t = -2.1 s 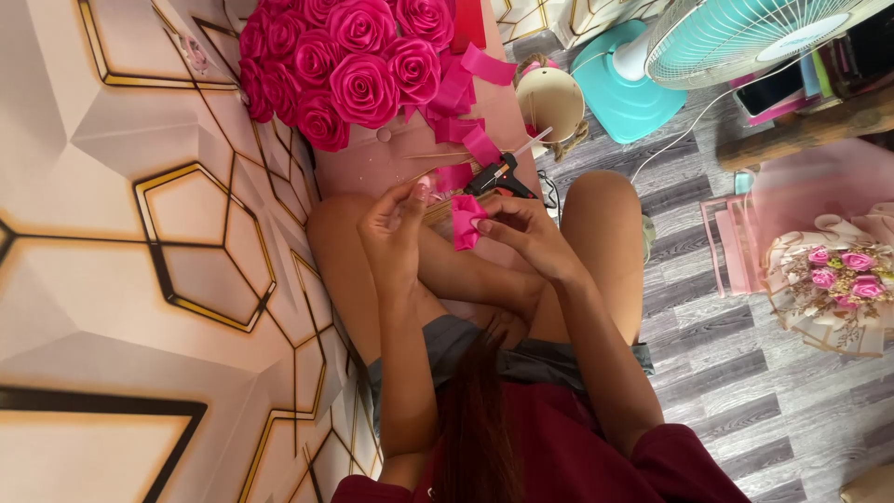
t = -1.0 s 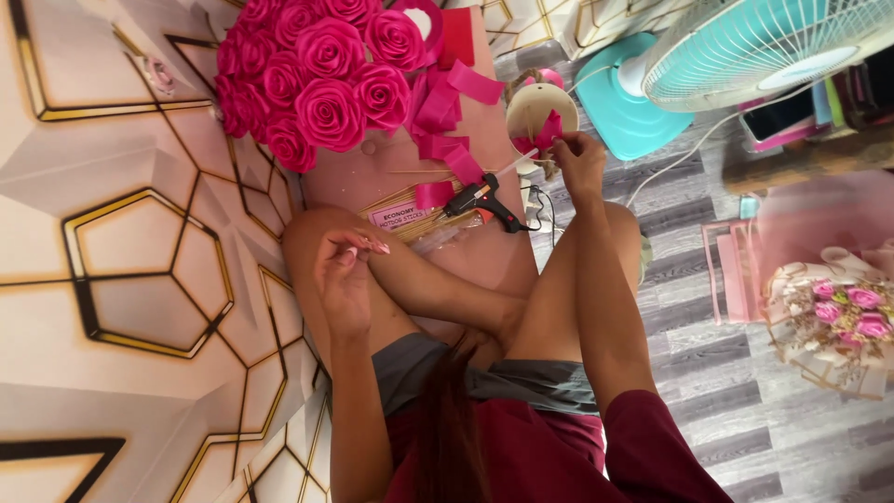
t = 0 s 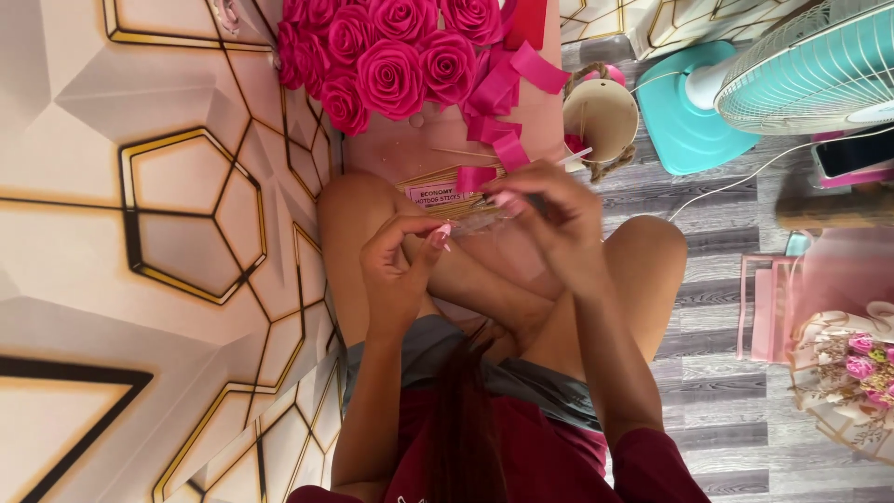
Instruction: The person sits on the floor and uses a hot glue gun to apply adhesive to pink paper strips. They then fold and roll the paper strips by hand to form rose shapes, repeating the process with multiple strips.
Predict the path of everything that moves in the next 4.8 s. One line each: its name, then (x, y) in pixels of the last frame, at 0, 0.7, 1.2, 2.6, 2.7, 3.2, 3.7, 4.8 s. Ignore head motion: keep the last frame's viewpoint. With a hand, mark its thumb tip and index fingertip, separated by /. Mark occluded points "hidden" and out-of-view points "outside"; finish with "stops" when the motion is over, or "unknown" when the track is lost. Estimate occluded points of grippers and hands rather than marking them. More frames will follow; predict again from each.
pink ribbon strip: (510, 149) (510, 149) (510, 149) (510, 149) (510, 149) (515, 132) (486, 162) (424, 213)
left hand: (451, 232)/(449, 227) (468, 231)/(467, 237) (480, 224)/(478, 233) (444, 168)/(444, 163) (459, 158)/(458, 152) (502, 131)/(491, 125) (458, 176)/(454, 176) (424, 214)/(428, 214)
right hand: (496, 197)/(493, 189) (474, 216)/(476, 213) (489, 210)/(484, 216) (638, 151)/(623, 170) (643, 154)/(631, 167) (606, 169)/(623, 154) (497, 180)/(509, 154) (518, 215)/(544, 199)

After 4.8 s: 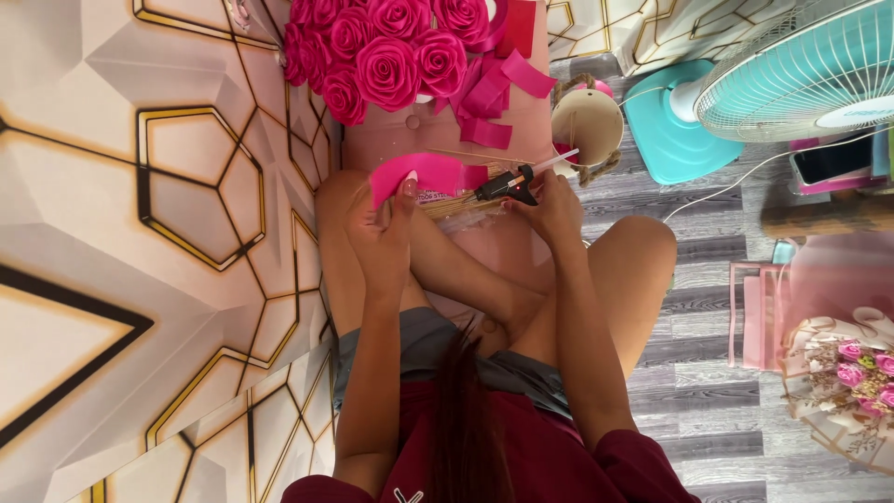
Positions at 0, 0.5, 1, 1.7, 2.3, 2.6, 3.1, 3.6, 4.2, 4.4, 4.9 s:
pink ribbon strip: (413, 173) (381, 177) (411, 188) (358, 181) (380, 185) (383, 186) (385, 186) (395, 189) (387, 192) (374, 198) (361, 181)
black hot glue gun: (510, 183) (510, 183) (510, 183) (535, 151) (531, 153) (528, 152) (526, 152) (527, 154) (536, 136) (524, 129) (525, 175)
left hand: (415, 180)/(419, 181) (391, 184)/(392, 179) (430, 193)/(417, 188) (380, 184)/(398, 199) (399, 184)/(394, 201) (401, 188)/(397, 206) (401, 190)/(395, 208) (404, 191)/(400, 215) (406, 205)/(400, 191) (392, 206)/(391, 193) (379, 180)/(401, 194)
right hand: (510, 207)/(534, 191) (550, 247)/(565, 248) (517, 208)/(544, 193) (524, 174)/(553, 159) (512, 163)/(559, 152) (511, 164)/(553, 156) (512, 163)/(550, 159) (513, 162)/(552, 153) (525, 160)/(566, 135) (517, 149)/(547, 139) (520, 191)/(546, 180)

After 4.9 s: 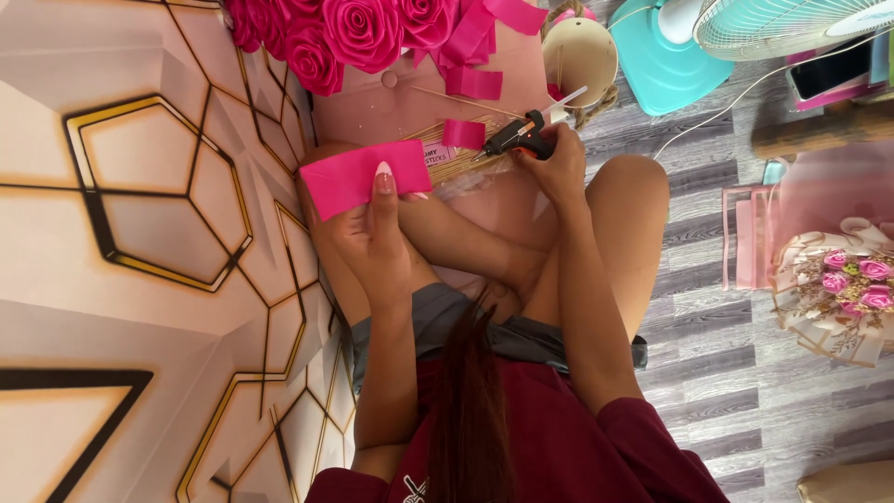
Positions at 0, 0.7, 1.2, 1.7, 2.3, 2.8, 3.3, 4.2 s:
pink ribbon strip: (365, 176) (414, 201) (415, 213) (412, 220) (414, 221) (419, 216) (407, 215) (414, 218)
left hand: (383, 171)/(408, 183) (448, 203)/(447, 190) (459, 210)/(458, 201) (454, 220)/(442, 224) (438, 203)/(442, 247) (436, 200)/(452, 241) (435, 206)/(445, 231) (445, 212)/(463, 221)
right hand: (515, 154)/(542, 138) (467, 190)/(477, 176) (475, 201)/(472, 184) (481, 203)/(469, 196) (482, 206)/(465, 195) (484, 203)/(461, 189) (480, 202)/(454, 187) (566, 150)/(552, 150)

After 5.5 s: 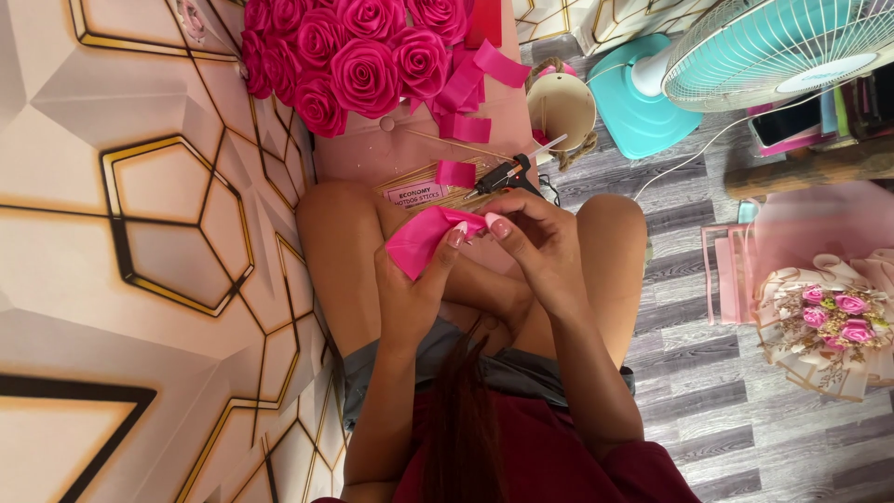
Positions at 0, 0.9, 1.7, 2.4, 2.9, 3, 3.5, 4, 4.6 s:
pink ribbon strip: (425, 235) (417, 238) (334, 245) (321, 256) (330, 253) (333, 254) (405, 235) (410, 231) (392, 219)
left hand: (461, 233)/(460, 234) (451, 232)/(452, 244) (354, 231)/(372, 230) (341, 244)/(344, 237) (347, 238)/(359, 239) (356, 240)/(368, 240) (446, 225)/(443, 234) (445, 219)/(448, 240) (419, 207)/(421, 216)
right hand: (491, 218)/(485, 224) (514, 202)/(505, 211) (589, 220)/(567, 237) (612, 233)/(610, 286) (539, 249)/(535, 258) (489, 187)/(500, 168) (476, 216)/(456, 205) (518, 191)/(510, 202) (527, 200)/(541, 188)

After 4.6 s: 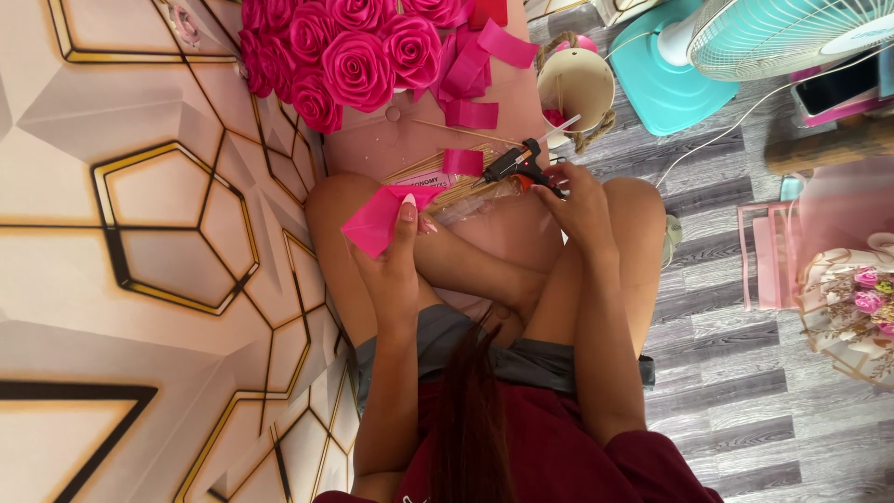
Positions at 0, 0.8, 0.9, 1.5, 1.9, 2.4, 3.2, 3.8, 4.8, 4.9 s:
pink ribbon strip: (383, 217) (423, 186) (418, 188) stops
black hot glue gun: (518, 165) (527, 158) (539, 151) (507, 154) (503, 154) stops
left hand: (410, 204)/(413, 213) (438, 185)/(441, 186) (432, 186)/(438, 187) (426, 188)/(428, 194) (432, 198)/(427, 188) (434, 195)/(432, 188) stops
right hand: (534, 189)/(548, 177) (526, 180)/(551, 158) (530, 170)/(557, 150) (498, 169)/(524, 157) (497, 168)/(519, 167) stops

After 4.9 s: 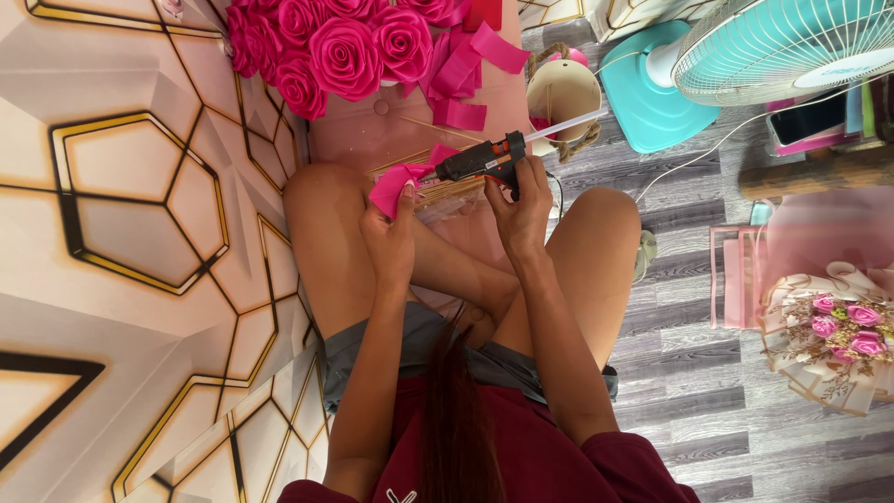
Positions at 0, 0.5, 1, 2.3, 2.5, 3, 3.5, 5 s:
pink ribbon strip: (394, 186) (391, 187) (389, 185) (389, 173) (366, 173) (276, 170) (262, 172) (463, 120)
black hot glue gun: (483, 161) (482, 163) (488, 160) (512, 151) (517, 151) (541, 143) (558, 136) (525, 146)
left hand: (411, 192)/(414, 192) (407, 190)/(412, 190) (406, 188)/(409, 188) (400, 183)/(421, 178) (375, 184)/(398, 176) (285, 182)/(318, 175) (264, 190)/(307, 198) (456, 131)/(486, 154)
right hand: (484, 169)/(501, 167) (484, 168)/(500, 164) (487, 167)/(507, 168) (501, 161)/(522, 169) (505, 163)/(525, 173) (522, 158)/(544, 171) (536, 150)/(549, 167) (530, 144)/(512, 162)

